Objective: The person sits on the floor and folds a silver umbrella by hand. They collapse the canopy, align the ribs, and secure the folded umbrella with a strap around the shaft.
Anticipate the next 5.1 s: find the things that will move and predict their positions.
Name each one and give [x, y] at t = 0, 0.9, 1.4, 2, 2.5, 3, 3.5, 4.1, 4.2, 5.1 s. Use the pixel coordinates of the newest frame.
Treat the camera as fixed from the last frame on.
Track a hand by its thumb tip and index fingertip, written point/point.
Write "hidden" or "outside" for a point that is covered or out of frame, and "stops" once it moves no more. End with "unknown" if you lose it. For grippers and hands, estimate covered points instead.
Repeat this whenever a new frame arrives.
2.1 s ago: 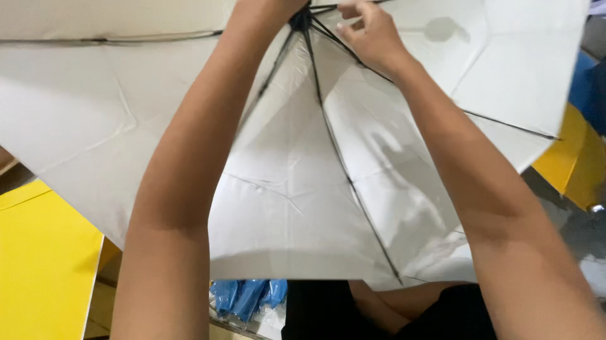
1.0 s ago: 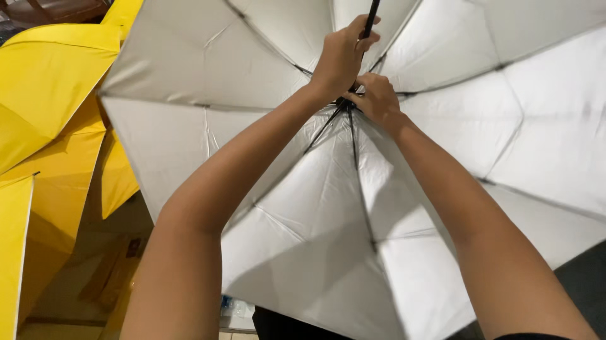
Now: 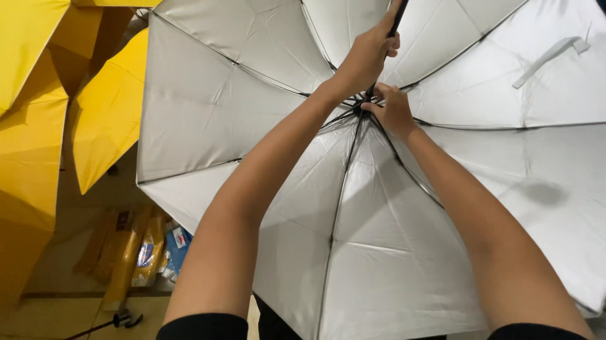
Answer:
silver-lined folding umbrella: [361, 109] [384, 137] [378, 134] [380, 137] [386, 139] [399, 131] [393, 139] [412, 172] [410, 171] [400, 179]
left hand: [384, 44]/outside [408, 90]/[410, 92] [396, 99]/[398, 100] [395, 103]/[398, 101] [407, 107]/[410, 103] [427, 89]/[430, 84] [419, 98]/[420, 93] [432, 140]/[434, 134] [433, 138]/[435, 133] [420, 146]/[422, 141]
right hand: [361, 107]/[368, 98] [381, 135]/[389, 130] [375, 126]/[384, 119] [379, 124]/[381, 122] [389, 126]/[392, 121] [405, 110]/[408, 107] [402, 113]/[405, 111] [416, 152]/[420, 150] [418, 151]/[421, 149] [406, 158]/[409, 157]

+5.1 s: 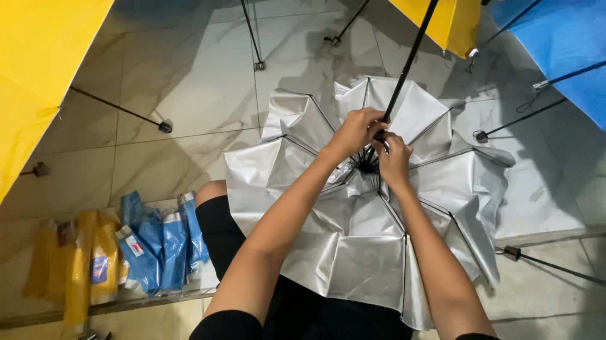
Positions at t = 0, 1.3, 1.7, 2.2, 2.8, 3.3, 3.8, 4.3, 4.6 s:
silver-lined folding umbrella: [366, 165] [365, 167] [367, 168] [371, 166] [378, 164] stops
left hand: [387, 125]/[390, 119] [319, 180]/[321, 175] [340, 157]/[342, 154] [358, 148]/[363, 144] [369, 141]/[376, 138] [371, 141]/[374, 139] [369, 147]/[372, 145] [325, 135]/[324, 129] [338, 138]/[330, 130]

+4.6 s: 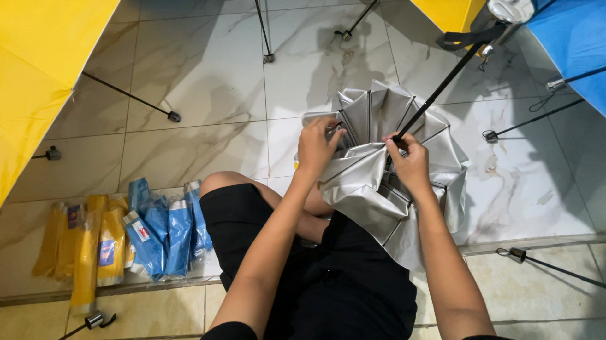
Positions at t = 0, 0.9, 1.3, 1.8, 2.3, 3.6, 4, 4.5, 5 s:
left hand: [344, 131]/[337, 123] [368, 147]/[383, 132] [359, 159]/[384, 138] [335, 172]/[313, 160] [324, 155]/[321, 148] [338, 170]/[327, 155] [338, 167]/[342, 151] [333, 163]/[341, 154] [337, 170]/[333, 166]

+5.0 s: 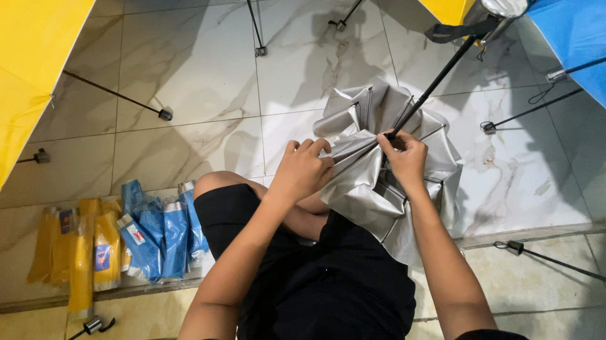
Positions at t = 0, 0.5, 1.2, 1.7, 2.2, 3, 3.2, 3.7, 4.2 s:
left hand: [333, 171]/[329, 166] [323, 165]/[327, 165] [334, 130]/[335, 121] [355, 131]/[349, 124] [370, 143]/[373, 133] [351, 144]/[358, 131] [344, 144]/[346, 138] [344, 134]/[341, 134] [335, 163]/[350, 151]
right hand: [380, 137]/[385, 133] [382, 136]/[386, 131] [381, 145]/[383, 139] [381, 147]/[382, 143] [386, 143]/[388, 137] [378, 145]/[380, 141] [380, 146]/[380, 141] [383, 147]/[386, 139] [381, 155]/[383, 149]

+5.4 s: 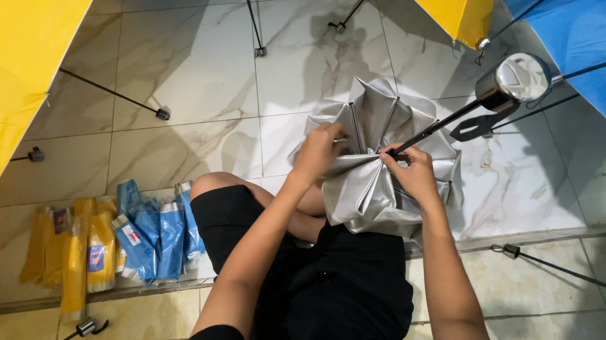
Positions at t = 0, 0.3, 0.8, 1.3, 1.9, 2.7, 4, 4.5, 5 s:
silver-lined folding umbrella: [381, 161] [381, 158] [384, 157] [386, 157] stops
left hand: [341, 144]/[342, 136] [371, 156]/[376, 140] [358, 163]/[382, 141] [375, 165]/[387, 143] [375, 162]/[389, 140] [361, 168]/[389, 138] [345, 180]/[346, 176] [345, 177]/[337, 178] [333, 123]/[337, 108]
right hand: [380, 155]/[383, 148] [379, 152]/[383, 142] [387, 144]/[389, 138] [396, 143]/[390, 134] [388, 146]/[388, 132] [392, 139]/[393, 129] [392, 136]/[396, 129] [389, 140]/[392, 135] [387, 144]/[389, 139]

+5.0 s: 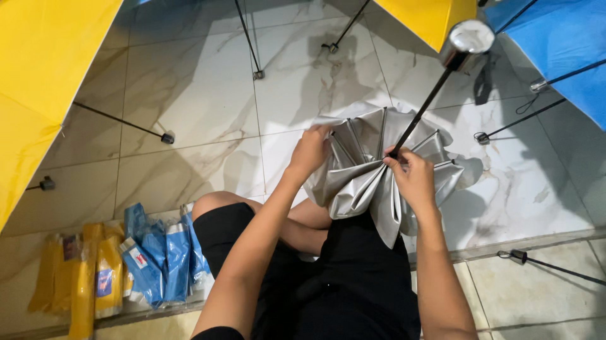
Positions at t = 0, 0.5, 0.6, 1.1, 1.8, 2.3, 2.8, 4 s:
left hand: [330, 141]/[333, 127] [365, 152]/[366, 144] [370, 155]/[371, 146] [375, 166]/[381, 151] [357, 177]/[357, 149] [344, 171]/[329, 146] [364, 154]/[368, 139] [344, 183]/[342, 178]

